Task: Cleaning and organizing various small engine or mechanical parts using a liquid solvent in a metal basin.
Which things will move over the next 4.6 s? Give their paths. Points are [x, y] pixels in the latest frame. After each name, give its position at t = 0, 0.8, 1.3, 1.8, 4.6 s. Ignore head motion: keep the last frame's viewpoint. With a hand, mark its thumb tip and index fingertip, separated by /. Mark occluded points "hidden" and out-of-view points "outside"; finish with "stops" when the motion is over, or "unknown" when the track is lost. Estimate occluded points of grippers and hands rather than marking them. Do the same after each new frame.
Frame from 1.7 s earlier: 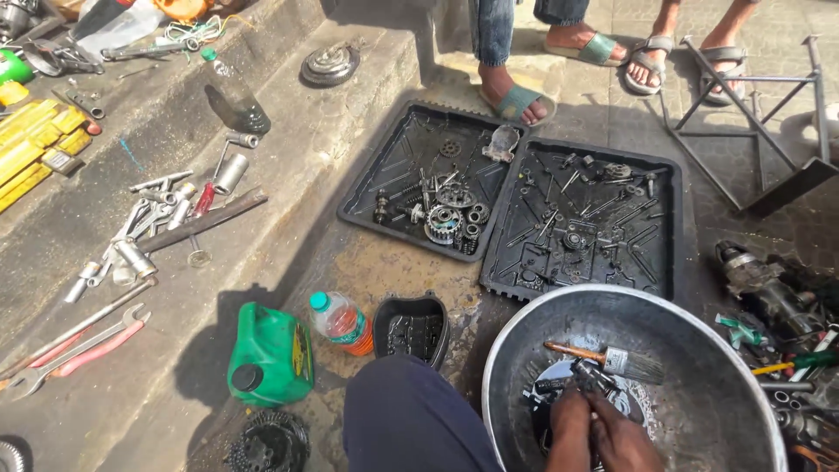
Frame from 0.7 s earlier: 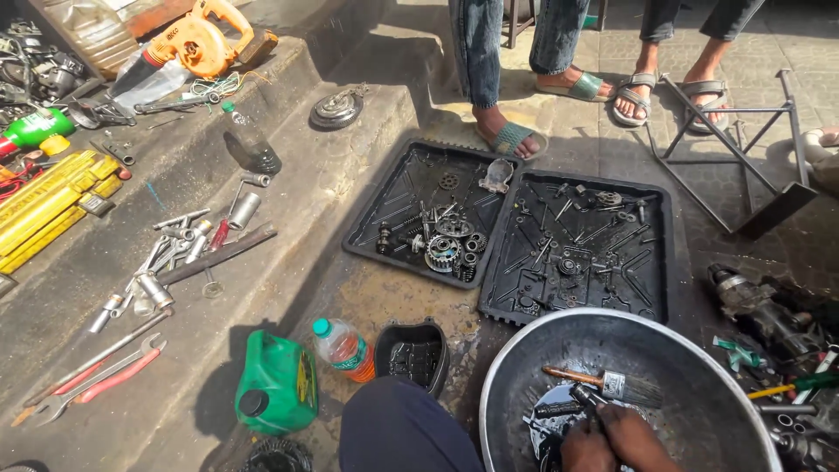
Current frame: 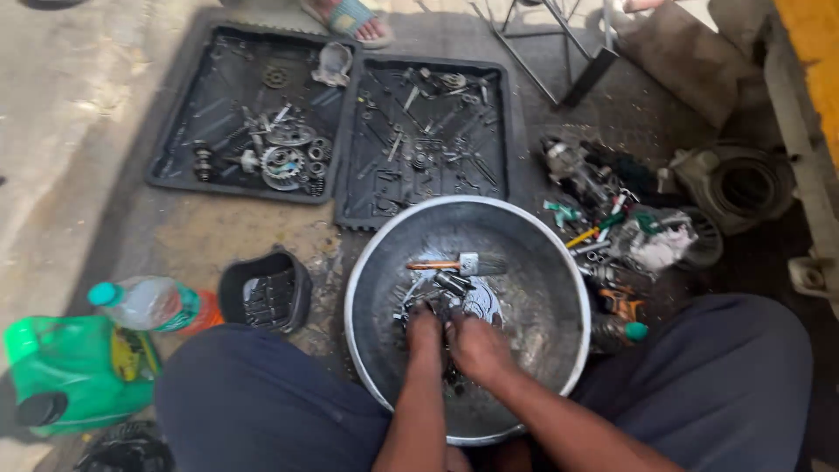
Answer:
dark metal engine part: [434, 311] [417, 317] [432, 322] [434, 327] [437, 287]
left hand: [422, 301]/[433, 310] [407, 307]/[424, 310] [419, 301]/[434, 304] [420, 291]/[441, 303] [449, 287]/[433, 268]
right hand: [448, 318]/[452, 318] [438, 323]/[430, 305] [451, 317]/[445, 312] [450, 332]/[440, 298] [448, 281]/[451, 279]

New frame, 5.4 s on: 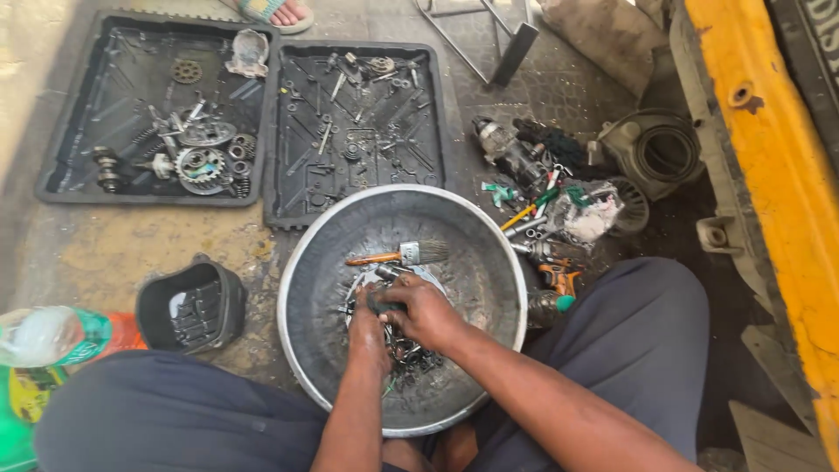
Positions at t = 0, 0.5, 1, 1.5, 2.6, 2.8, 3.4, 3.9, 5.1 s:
orange-handled paintbrush: [400, 256] [400, 256] [400, 256] [400, 256] [400, 256] [400, 256] [424, 282] [410, 292] [412, 274]
dark metal engine part: [384, 317] [380, 308] [375, 308] [374, 320] [351, 313] [357, 315] [376, 318] [379, 333] [374, 324]
dark green scouring pad: [384, 303] [388, 286] [390, 303] [419, 308] [427, 319] hidden hidden hidden hidden
left hand: [358, 287]/[382, 286] [354, 273]/[388, 289] [345, 279]/[382, 292] [361, 283]/[343, 296] [324, 293]/[328, 303] [335, 290]/[342, 300] [345, 294]/[376, 294] [354, 290]/[393, 310] [342, 283]/[384, 300]
right hand: [385, 318]/[376, 294] [390, 298]/[392, 276] [386, 311]/[385, 294] [429, 312]/[415, 297] [447, 316]/[436, 311] [424, 291]/[415, 280] [431, 297]/[439, 286] [398, 304]/[398, 293] [392, 294]/[394, 283]

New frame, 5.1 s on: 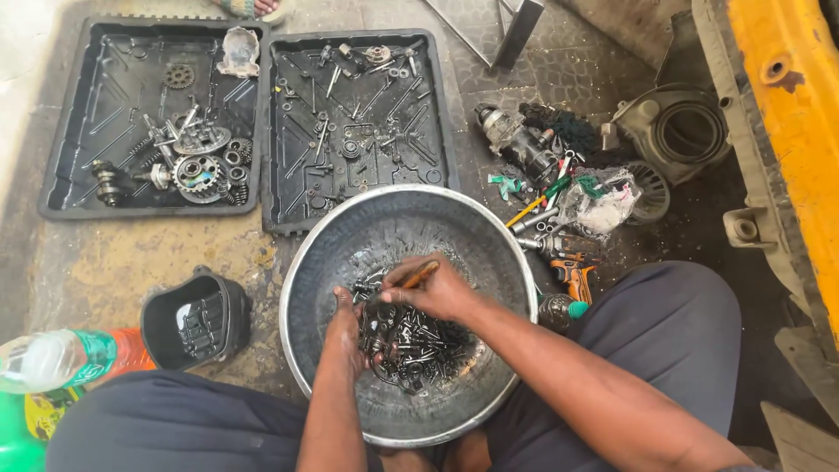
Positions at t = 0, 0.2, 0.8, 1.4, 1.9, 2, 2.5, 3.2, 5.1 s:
orange-handled paintbrush: [401, 287] [401, 279] [391, 290] [392, 312] [389, 295] [394, 292] [388, 288] [389, 286] hidden
dark metal engine part: [374, 328] [377, 316] [358, 309] [362, 315] [361, 307] [358, 305] [353, 303] [348, 308] hidden
left hand: [337, 288]/[383, 301] [351, 287]/[376, 300] [328, 291]/[355, 287] [327, 287]/[374, 298] [335, 287]/[360, 288] [332, 289]/[356, 285] [344, 293]/[336, 286] [338, 317]/[330, 287] unknown
right hand: [388, 299]/[390, 287] [392, 284]/[398, 275] [381, 302]/[384, 290] [381, 323]/[376, 310] [379, 306]/[379, 293] [385, 296]/[387, 285] [382, 289]/[385, 280] [375, 287]/[378, 279] unknown

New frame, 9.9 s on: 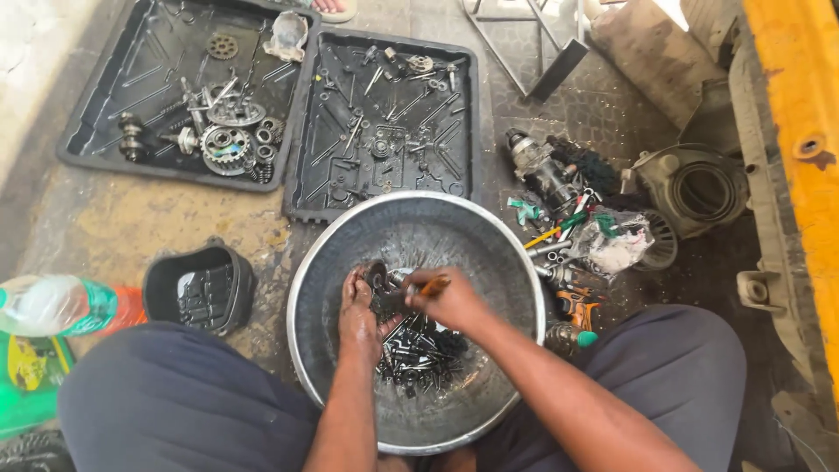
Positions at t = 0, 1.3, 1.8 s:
dark metal engine part: [381, 288] [359, 284] [388, 286]
left hand: [358, 276]/[363, 264] [368, 286]/[344, 277] [381, 286]/[364, 276]

